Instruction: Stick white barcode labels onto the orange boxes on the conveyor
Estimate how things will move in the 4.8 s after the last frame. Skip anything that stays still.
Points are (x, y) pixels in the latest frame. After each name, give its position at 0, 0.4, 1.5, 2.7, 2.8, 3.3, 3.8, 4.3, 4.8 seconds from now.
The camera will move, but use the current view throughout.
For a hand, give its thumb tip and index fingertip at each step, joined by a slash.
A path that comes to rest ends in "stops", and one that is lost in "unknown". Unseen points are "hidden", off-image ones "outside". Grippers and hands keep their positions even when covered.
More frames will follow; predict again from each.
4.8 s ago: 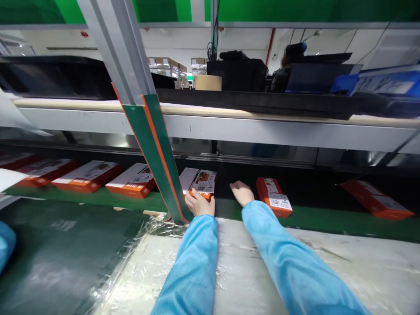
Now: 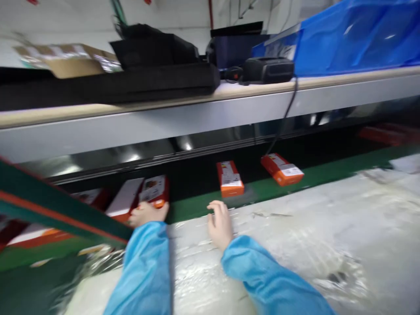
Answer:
orange box: (154, 191) (173, 188) hidden (163, 188) (167, 187) (174, 186) (208, 179) (219, 180) (229, 178)
white barcode label: hidden (172, 188) (207, 204) (206, 205) (208, 205) (215, 204) (233, 190) (225, 182) (238, 179)
left hand: (166, 203)/(144, 207) (181, 210)/(163, 197) unknown
right hand: (212, 216)/(208, 209) (209, 210)/(210, 208) (212, 207)/(211, 206) (211, 208)/(211, 208) (212, 208)/(212, 208) (219, 208)/(219, 207) (239, 195)/(236, 195) (231, 182)/(235, 175) (222, 178)/(225, 169)

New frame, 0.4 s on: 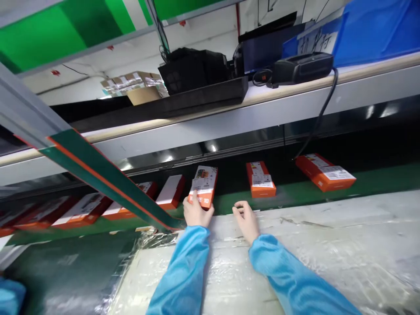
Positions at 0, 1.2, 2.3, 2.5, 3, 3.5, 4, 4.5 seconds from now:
orange box: (203, 185) hidden (195, 184) (197, 184) (203, 183) (234, 179) (245, 181) (255, 179)
orange box: (135, 199) (135, 199) (135, 199) (135, 199) (135, 199) (135, 199) (135, 199) (177, 189)
white barcode label: (202, 185) (233, 202) (232, 203) (234, 204) (240, 203) (259, 191) (251, 183) (265, 180)
right hand: (235, 208)/(237, 206) (238, 205)/(237, 205) (238, 206)/(237, 206) (238, 206)/(238, 206) (246, 208)/(245, 206) (266, 196)/(263, 196) (257, 183)/(262, 176) (248, 178)/(252, 170)

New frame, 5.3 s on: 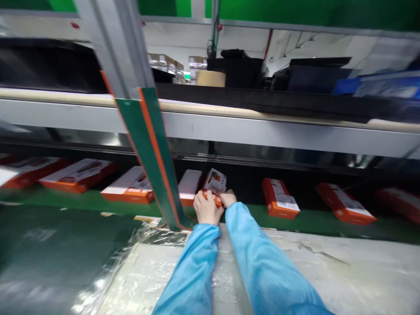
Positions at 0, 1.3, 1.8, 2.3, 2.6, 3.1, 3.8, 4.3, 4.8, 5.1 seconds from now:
orange box: (213, 185) (206, 182) (210, 184) (213, 184) (222, 184) (240, 185) (256, 193) (271, 195) (281, 197) (281, 197)
orange box: (131, 185) (131, 185) (131, 185) (131, 185) (131, 185) (131, 185) (131, 185) (194, 187) (199, 189) (210, 188)
white barcode label: (217, 186) (232, 223) (233, 225) (237, 225) (244, 215) (254, 213) (256, 197) (282, 203) (287, 203) (287, 203)
white barcode label: hidden hidden hidden hidden hidden hidden hidden hidden (213, 188) (241, 208)
left hand: (217, 205)/(208, 190) (210, 190)/(196, 181) (218, 195)/(203, 185) (225, 202)/(210, 193) (236, 207)/(229, 192) (250, 208)/(255, 197) (244, 212)/(246, 207) (207, 199)/(194, 191) (215, 202)/(203, 194) (219, 203)/(207, 194)
right hand: (216, 189)/(220, 194) (260, 233)/(259, 234) (262, 235)/(261, 236) (263, 236)/(260, 234) (272, 229)/(268, 226) (289, 222)/(278, 222) (278, 200)/(279, 203) (261, 196)/(263, 188) (217, 191)/(219, 194) (247, 214)/(246, 214)

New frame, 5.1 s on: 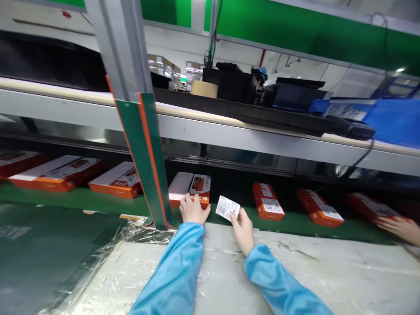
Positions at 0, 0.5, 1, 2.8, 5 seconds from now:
orange box: (199, 188) (212, 188) (198, 185) (229, 187) (276, 200)
orange box: (118, 179) (118, 179) (118, 179) (118, 179) (199, 185)
white barcode label: (228, 208) (223, 219) (218, 218) hidden (281, 204)
left hand: (207, 204)/(197, 195) (220, 202)/(207, 196) (201, 190)/(188, 178) (246, 213)/(247, 199) (206, 205)/(199, 185)
right hand: (233, 214)/(233, 215) (243, 230)/(242, 235) (246, 229)/(242, 234) unknown

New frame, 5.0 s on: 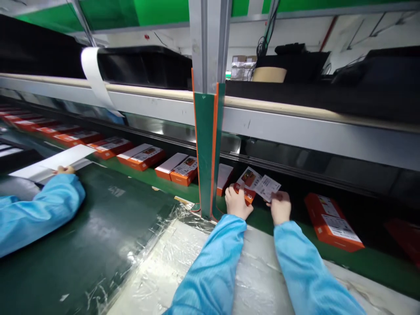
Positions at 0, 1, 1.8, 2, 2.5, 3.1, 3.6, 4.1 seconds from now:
orange box: (248, 184) (229, 175) (234, 180) (241, 182) (263, 193) (275, 202) (295, 210) (310, 216)
orange box: (180, 168) (180, 168) (180, 168) (180, 168) (180, 168) (180, 168) (225, 179) (239, 185)
white barcode label: (267, 188) (253, 247) (251, 243) (250, 235) (272, 230) (274, 207) (309, 224) (319, 225)
left hand: (248, 205)/(242, 183) (233, 188)/(222, 174) (245, 198)/(233, 184) (253, 208)/(249, 194) (285, 222)/(288, 215) (252, 205)/(252, 198) (233, 192)/(219, 185) (245, 200)/(233, 186)
right hand: (272, 191)/(274, 194) (304, 259)/(292, 253) (312, 265)/(301, 256) (315, 259)/(306, 251) (342, 259)/(330, 249) (306, 210)/(303, 206) (292, 205)/(292, 197) (251, 197)/(251, 203)

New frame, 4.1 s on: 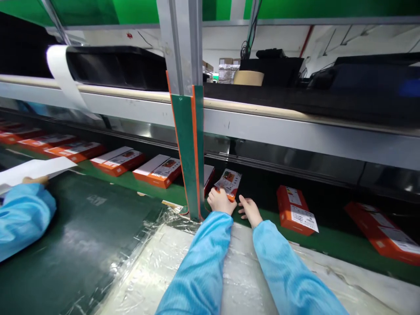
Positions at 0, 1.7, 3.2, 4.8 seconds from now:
orange box: (228, 185) (219, 180) (262, 196) (296, 208)
orange box: (159, 170) (159, 170) (159, 170) (236, 185)
white barcode label: (225, 186) (263, 242) (285, 230) (301, 213)
left hand: (234, 199)/(222, 187) (228, 192)/(217, 179) (263, 220)/(268, 206) (236, 200)/(224, 184)
right hand: (240, 196)/(241, 201) (281, 246)/(276, 246) (309, 238)/(303, 236) (257, 210)/(256, 212)

